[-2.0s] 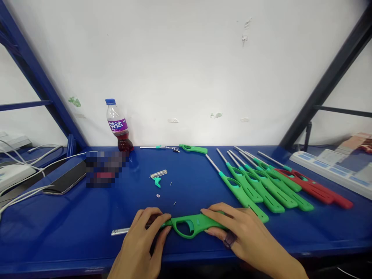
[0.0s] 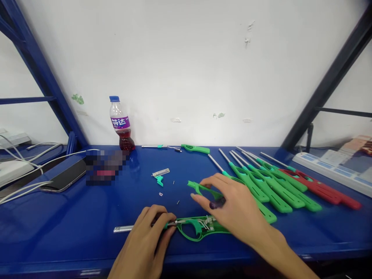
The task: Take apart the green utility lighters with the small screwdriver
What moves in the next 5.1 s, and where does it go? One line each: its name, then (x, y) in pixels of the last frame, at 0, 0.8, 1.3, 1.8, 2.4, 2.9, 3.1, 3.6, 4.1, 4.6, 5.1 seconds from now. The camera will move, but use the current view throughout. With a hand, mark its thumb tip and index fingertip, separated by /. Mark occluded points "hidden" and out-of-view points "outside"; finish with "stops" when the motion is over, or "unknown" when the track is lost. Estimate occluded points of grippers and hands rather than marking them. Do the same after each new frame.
small purple-handled screwdriver: (217, 204) (231, 236) (231, 235) (236, 229) (236, 232) stops
teal lighter trigger: (196, 226) (197, 227) (186, 211) (170, 202) stops
clear lighter fuel tank: (213, 221) (216, 222) (214, 220) (218, 224) (219, 220) (220, 217) stops
metal lighter nozzle with wires: (152, 226) (156, 230) (160, 221) (159, 224) (157, 227) (157, 229) (157, 229) stops
left hand: (169, 225)/(177, 218) (184, 217)/(189, 223) (173, 207)/(175, 213) (177, 214)/(185, 206) (184, 221)/(193, 221) (183, 221)/(192, 222) (183, 220)/(192, 220) (183, 220)/(191, 220) (186, 216)/(193, 219) stops
right hand: (195, 195)/(201, 190) (237, 231)/(210, 215) (227, 222)/(211, 217) (218, 221)/(209, 221) (224, 221)/(213, 218) (231, 216)/(215, 213) (231, 218)/(215, 213) (233, 219)/(215, 212) (229, 216)/(216, 211) stops

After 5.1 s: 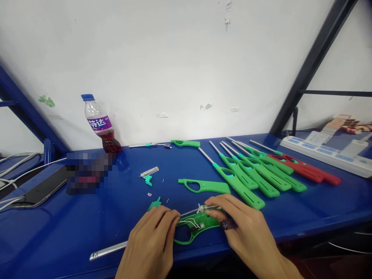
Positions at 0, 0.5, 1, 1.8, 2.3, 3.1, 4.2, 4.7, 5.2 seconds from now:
green lighter housing half: (196, 226) (197, 226) (197, 226) (198, 227) (194, 234) (196, 227) (199, 225) stops
small purple-handled screwdriver: (227, 223) (228, 223) (228, 224) (231, 234) (215, 238) (205, 208) (234, 226) stops
clear lighter fuel tank: (209, 208) (210, 208) (210, 207) (208, 210) (189, 218) (191, 205) stops
metal lighter nozzle with wires: (142, 237) (142, 237) (143, 237) (144, 239) (140, 240) (152, 236) hidden hidden (150, 154)
left hand: (172, 216)/(181, 214) (174, 216)/(182, 214) (173, 217)/(180, 217) (176, 223)/(184, 212) (167, 225)/(179, 219) (147, 208)/(150, 210) unknown
right hand: (216, 208)/(205, 205) (217, 208)/(206, 206) (216, 207)/(206, 205) (213, 213)/(205, 206) (194, 220)/(183, 215) (192, 205)/(187, 206) (209, 229)/(208, 216) (210, 228)/(208, 216) (208, 227)/(207, 213)

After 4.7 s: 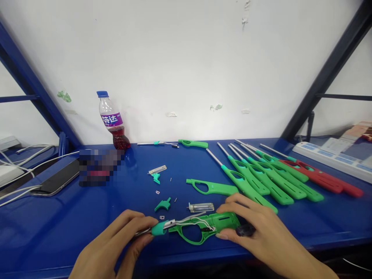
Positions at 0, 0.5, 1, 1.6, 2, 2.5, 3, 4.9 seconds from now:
green lighter cover half: (214, 188) (214, 188) (214, 188) (214, 188) (214, 188) (214, 188) (214, 188) (208, 181)
green lighter housing half: (207, 226) (206, 224) (206, 223) (204, 224) (212, 206) (204, 161) (206, 158) (194, 153)
small purple-handled screwdriver: (244, 230) (243, 229) (242, 229) (242, 231) (251, 216) (215, 160) (217, 156) hidden
metal lighter nozzle with wires: hidden (160, 152) (158, 147) (155, 146) (156, 146) (156, 147) hidden (158, 149)
right hand: (218, 230)/(217, 218) (217, 229)/(216, 215) (217, 229)/(216, 213) (216, 234)/(215, 213) (224, 213)/(225, 205) (206, 162)/(215, 162) (210, 162)/(215, 159) (217, 182)/(210, 180)

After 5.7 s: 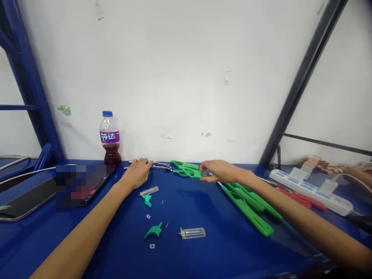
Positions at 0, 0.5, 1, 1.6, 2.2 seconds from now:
small purple-handled screwdriver: (207, 174) (199, 168) (208, 162) (232, 195) (237, 203)
clear lighter fuel tank: (193, 233) (193, 233) (193, 233) (193, 233) (182, 218)
left hand: (153, 173)/(152, 166) (152, 173)/(151, 165) (152, 173)/(152, 165) (165, 167)/(164, 160) (183, 225)/(196, 218)
right hand: (202, 181)/(201, 174) (195, 175)/(193, 169) (205, 170)/(205, 164) (226, 191)/(233, 193) (231, 197)/(238, 201)

